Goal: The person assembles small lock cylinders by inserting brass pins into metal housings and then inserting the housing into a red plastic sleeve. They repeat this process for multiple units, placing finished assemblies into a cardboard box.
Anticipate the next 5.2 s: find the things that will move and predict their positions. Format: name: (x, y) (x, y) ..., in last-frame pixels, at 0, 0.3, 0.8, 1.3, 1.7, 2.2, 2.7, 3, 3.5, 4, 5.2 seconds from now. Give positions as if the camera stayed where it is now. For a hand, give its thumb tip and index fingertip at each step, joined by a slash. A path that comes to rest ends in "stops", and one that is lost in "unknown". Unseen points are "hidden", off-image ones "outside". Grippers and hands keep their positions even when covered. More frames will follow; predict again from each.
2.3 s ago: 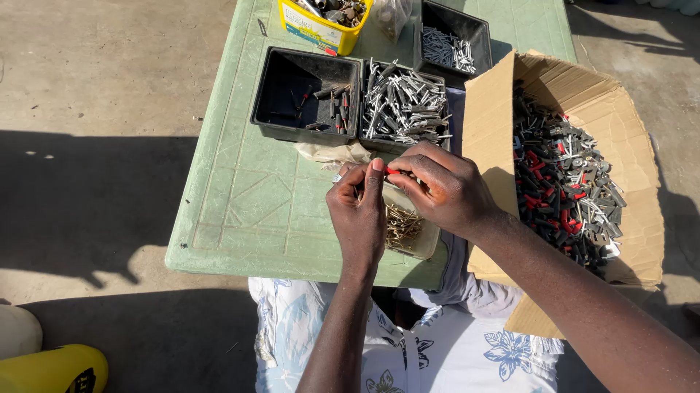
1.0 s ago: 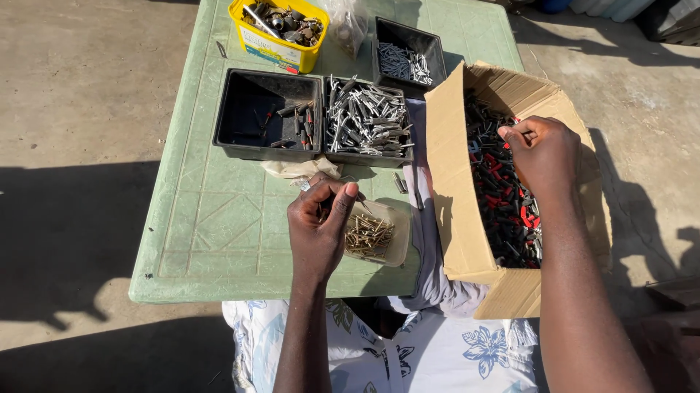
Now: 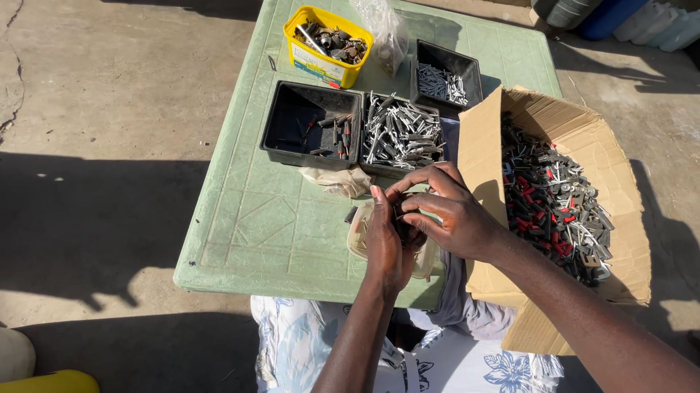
handful of small black connectors: (400, 222) (387, 211) (377, 208) (379, 208) (385, 209) hidden hidden hidden hidden hidden (378, 208)
red plastic sleeve: hidden hidden hidden hidden hidden hidden (401, 197) (411, 202) stops
black connector housing: hidden (420, 191) (411, 200) (412, 201) (419, 195) (428, 188) (437, 181) (435, 182) hidden hidden hidden
left hand: (378, 186)/(417, 179) (413, 191)/(415, 191) (405, 191)/(404, 197) (405, 192)/(406, 198) (416, 192)/(411, 202) (416, 195)/(415, 203) (390, 187)/(396, 191) (403, 189)/(406, 199) (413, 192)/(410, 202) stops
right hand: (401, 212)/(403, 210) (426, 187)/(419, 177) (415, 202)/(409, 213) (417, 200)/(417, 219) (420, 203)/(421, 220) (431, 193)/(424, 210) (441, 175)/(423, 177) (440, 173)/(422, 181) (414, 202)/(415, 214) (418, 198)/(415, 216) (421, 201)/(416, 221)

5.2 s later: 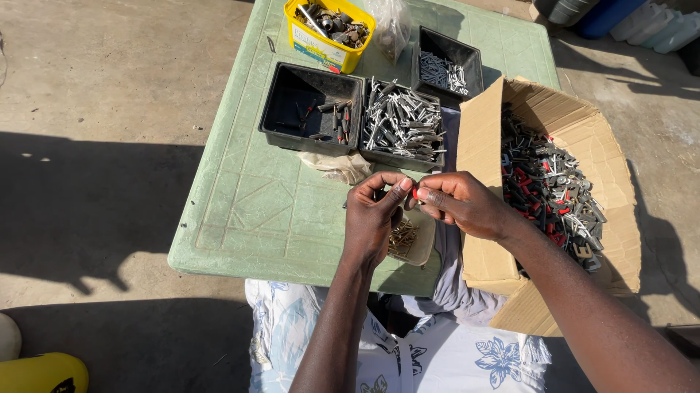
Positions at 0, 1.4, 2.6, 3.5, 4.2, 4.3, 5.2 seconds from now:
handful of small black connectors: (380, 194) (379, 196) (382, 195) (389, 199) (369, 191) (359, 188) (381, 202)
red plastic sleeve: (416, 193) (407, 200) hidden hidden (549, 132) (524, 153) hidden
brass pin: hidden hidden hidden (422, 183) (402, 186) (390, 183) hidden
left hand: (411, 180)/(411, 184) (404, 179)/(406, 190) (414, 175)/(409, 181) (422, 186)/(421, 183) (395, 176)/(394, 181) (385, 171)/(385, 179) (347, 175)/(390, 153)
right hand: (422, 189)/(416, 209) (413, 189)/(428, 210) (422, 179)/(431, 205) (430, 184)/(423, 196) (554, 129)/(535, 141) (534, 148)/(527, 149) (384, 211)/(383, 183)

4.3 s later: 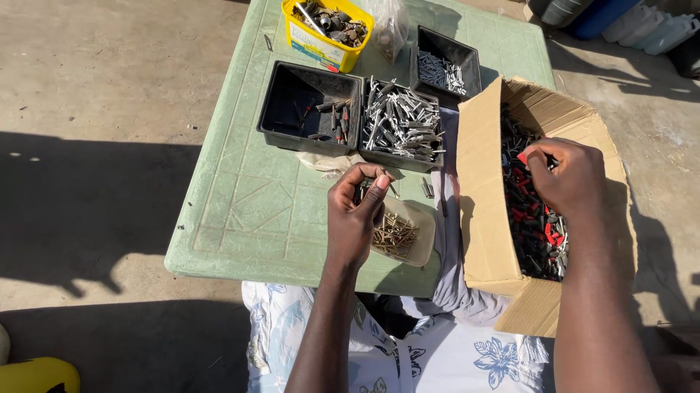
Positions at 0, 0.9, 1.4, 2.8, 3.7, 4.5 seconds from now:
handful of small black connectors: (360, 192) (381, 206) (389, 206) (384, 204) (379, 196) (385, 199)
left hand: (386, 176)/(386, 184) (347, 179)/(390, 157) (344, 181)/(402, 161) (405, 182)/(409, 189) (400, 175)/(407, 181) (406, 179)/(409, 187)
right hand: (533, 153)/(525, 154) (385, 216)/(384, 188) (398, 217)/(387, 192) (418, 183)/(417, 201) (415, 179)/(410, 194) (418, 179)/(422, 201)

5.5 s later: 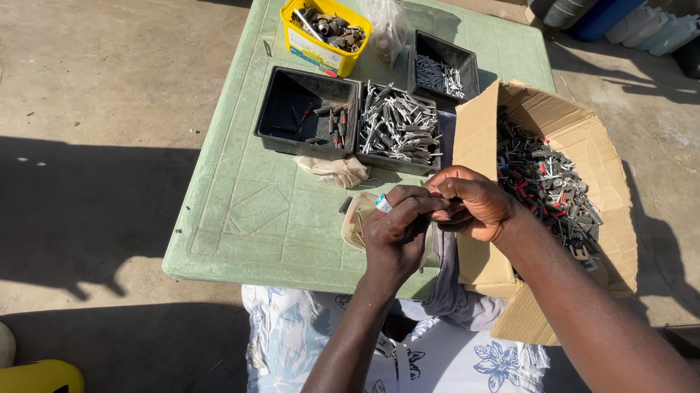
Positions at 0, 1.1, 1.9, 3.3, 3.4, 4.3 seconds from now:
handful of small black connectors: hidden (350, 191) (372, 206) (375, 197) (374, 197) hidden
black connector housing: hidden hidden hidden (409, 190) (407, 188) (430, 172)
left hand: (447, 204)/(446, 206) (373, 173)/(383, 168) (355, 183)/(371, 157) (402, 181)/(400, 184) (399, 180)/(398, 182) (391, 174)/(396, 176)
right hand: (433, 196)/(436, 200) (555, 128)/(548, 149) (385, 220)/(384, 208) (409, 188)/(407, 180) (410, 185)/(407, 180) (432, 164)/(416, 163)

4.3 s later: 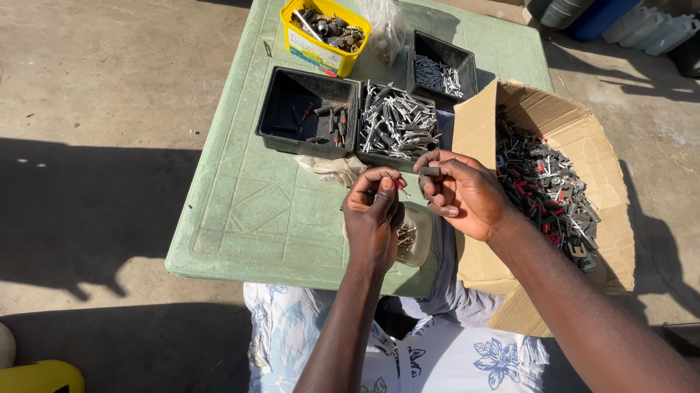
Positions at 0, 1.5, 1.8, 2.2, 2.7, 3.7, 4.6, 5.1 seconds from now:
red plastic sleeve: (399, 183) (408, 181) (411, 180) (433, 174) (507, 139) hidden hidden hidden
brass pin: hidden hidden hidden (421, 188) (413, 207) hidden hidden hidden
left hand: (392, 174)/(396, 175) (406, 182)/(415, 193) (420, 184)/(417, 192) (424, 197)/(425, 222) (402, 210)/(409, 211) (364, 179)/(382, 151) (389, 174)/(401, 171) (412, 181)/(413, 181)
right hand: (432, 164)/(416, 163) (412, 176)/(407, 176) (415, 171)/(411, 174) (438, 168)/(431, 173) (515, 133)/(501, 140) (401, 203)/(404, 184) (414, 181)/(416, 164) (411, 177)/(410, 165)

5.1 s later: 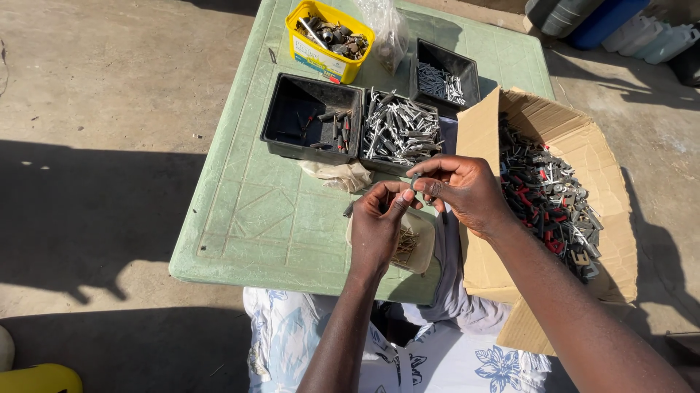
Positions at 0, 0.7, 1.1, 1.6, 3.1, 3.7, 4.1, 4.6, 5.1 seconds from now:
black connector housing: (415, 181) (413, 191) (534, 165) hidden hidden hidden hidden hidden hidden
red plastic sleeve: hidden hidden hidden (403, 203) hidden (414, 194) hidden hidden hidden
left hand: (415, 188)/(416, 188) (401, 190)/(415, 203) (397, 188)/(413, 179) (395, 183)/(401, 184) (415, 192)/(423, 197) (403, 187)/(406, 181) (402, 187)/(407, 188) (381, 175)/(384, 185) (386, 180)/(398, 190)
right hand: (414, 184)/(413, 172) (419, 183)/(409, 181) (542, 162)/(536, 155) (402, 204)/(402, 202) (427, 195)/(434, 203) (414, 184)/(409, 181) (401, 220)/(401, 213) (460, 172)/(458, 168) (544, 149)/(541, 148)

